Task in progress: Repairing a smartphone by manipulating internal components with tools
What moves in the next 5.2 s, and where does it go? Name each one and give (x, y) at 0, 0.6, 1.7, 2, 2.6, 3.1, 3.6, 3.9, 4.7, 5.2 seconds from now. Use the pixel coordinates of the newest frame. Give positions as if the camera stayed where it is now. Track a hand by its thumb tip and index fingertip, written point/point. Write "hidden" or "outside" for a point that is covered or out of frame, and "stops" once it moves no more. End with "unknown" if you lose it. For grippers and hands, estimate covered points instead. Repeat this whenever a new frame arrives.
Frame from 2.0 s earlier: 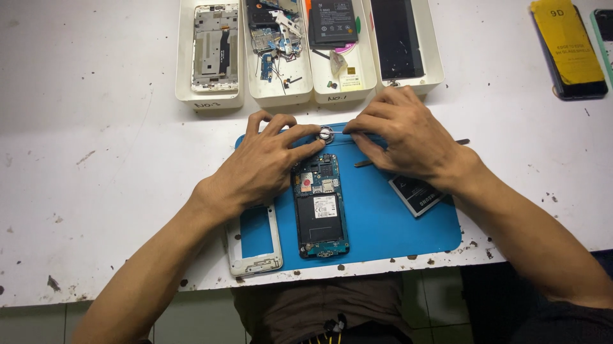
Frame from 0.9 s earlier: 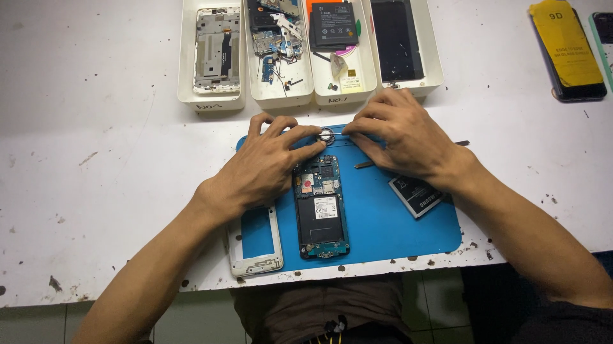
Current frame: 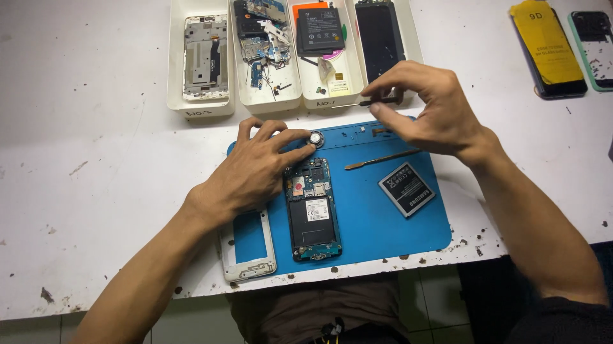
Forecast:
small black-handled precision screwdriver: (367, 103) (374, 113) (370, 143) (372, 134) (369, 129) stops
left hand: (289, 174)/(316, 144) (272, 153)/(301, 130) (428, 325)/(443, 299) (314, 212)/(330, 202) (301, 209)/(313, 190) (307, 201)/(312, 176) (307, 196)/(314, 178) (313, 200)/(318, 180) (313, 194)/(319, 184) (314, 195)/(324, 183)
right hand: (373, 108)/(365, 95) (368, 128)/(360, 112) (377, 145)/(369, 128) (373, 143)/(368, 127) (369, 141)/(365, 123) (369, 140)/(366, 122) (370, 131)/(363, 119) (370, 131)/(363, 118) (369, 132)/(364, 119) (373, 133)/(368, 121)

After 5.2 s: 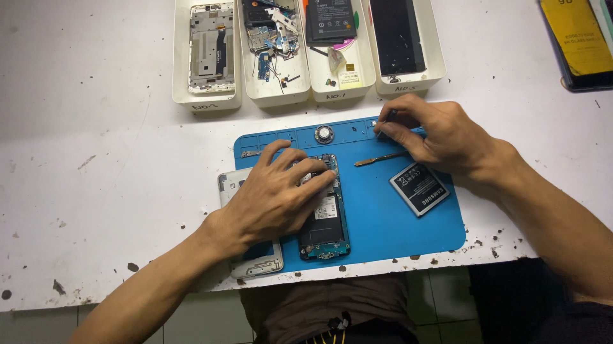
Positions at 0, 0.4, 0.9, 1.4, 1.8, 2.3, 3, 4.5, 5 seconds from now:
small black-handled precision screwdriver: (386, 120) (396, 111) (390, 117) (390, 114) (406, 104) (376, 227) (368, 232) (361, 244) (356, 245)
left hand: (323, 191)/(333, 178) (324, 212)/(341, 193) (318, 227)/(343, 211) (319, 240)/(347, 226) (338, 285)/(336, 246) (339, 276)/(333, 248) (348, 286)/(332, 251) stops
right hand: (386, 126)/(381, 113) (393, 127)/(393, 106) (387, 133)/(386, 112) (387, 129)/(386, 107) (398, 115)/(403, 95) (368, 244)/(362, 227) (364, 236)/(367, 226) (351, 248)/(351, 242) (348, 248)/(351, 243)

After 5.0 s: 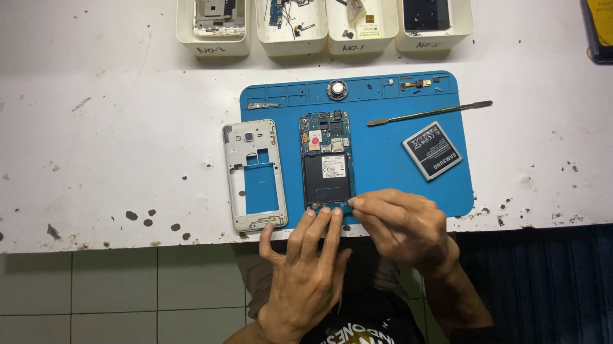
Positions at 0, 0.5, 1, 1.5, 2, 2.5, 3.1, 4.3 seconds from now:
left hand: (347, 249)/(339, 214) (349, 249)/(339, 212) (357, 252)/(351, 216) (358, 253)/(354, 217) stops

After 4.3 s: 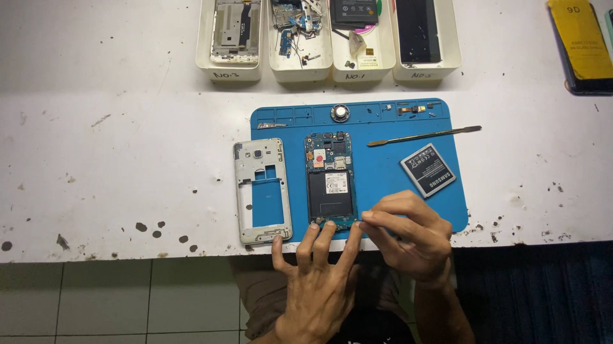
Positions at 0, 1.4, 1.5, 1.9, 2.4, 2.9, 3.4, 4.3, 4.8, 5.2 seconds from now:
right hand: (360, 224)/(364, 214) (362, 224)/(367, 213) (362, 221)/(367, 211) (358, 230)/(366, 216) (361, 228)/(367, 218) (365, 223)/(370, 216) (361, 235)/(368, 224) (370, 228)/(370, 222) (363, 237)/(366, 221) (365, 228)/(370, 218)

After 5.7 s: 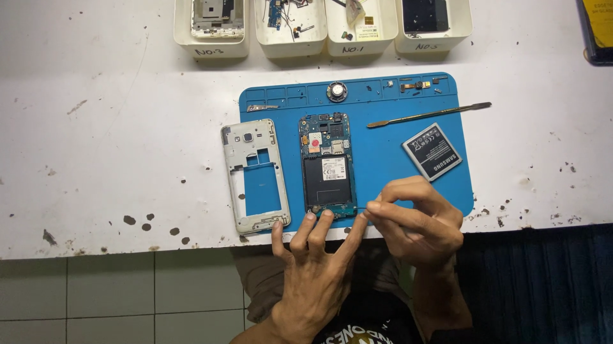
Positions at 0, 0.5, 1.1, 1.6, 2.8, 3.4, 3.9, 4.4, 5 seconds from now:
small black-handled precision screwdriver: (372, 210) (373, 207) (411, 166) (402, 182) (479, 174) (371, 199) (364, 202) (362, 211) (352, 220)
left hand: (356, 245)/(363, 220) (355, 247)/(363, 221) (352, 267)/(350, 226) (356, 192)/(368, 183) (313, 113)/(326, 86) (329, 248)/(328, 218) (316, 246)/(328, 220) stops
right hand: (367, 207)/(372, 204) (369, 206)/(374, 193) (418, 171)/(436, 157) (417, 188)/(435, 175) (499, 174)/(509, 165) (359, 206)/(366, 190) (357, 207)/(362, 195) (347, 218)/(355, 205) (336, 225)/(341, 217)

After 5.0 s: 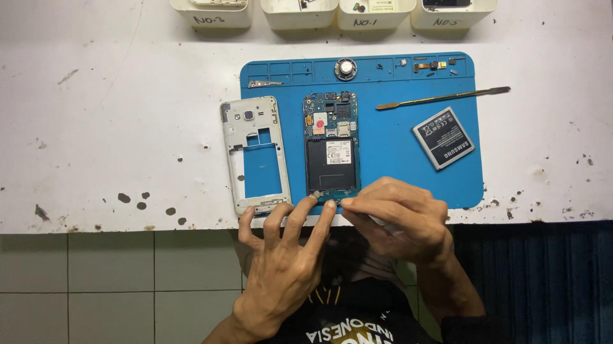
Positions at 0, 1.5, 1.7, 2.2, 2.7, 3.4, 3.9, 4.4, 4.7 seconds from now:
left hand: (318, 232)/(331, 205) (331, 229)/(325, 197) (330, 228)/(325, 198) (327, 226)/(326, 194) stops
right hand: (339, 209)/(346, 201) (336, 209)/(336, 202) (333, 210)/(336, 200) (338, 211)/(339, 197) (342, 221)/(343, 204) (350, 209)/(351, 200) (352, 212)/(353, 202) (353, 212)/(355, 202) (347, 212)/(350, 201)

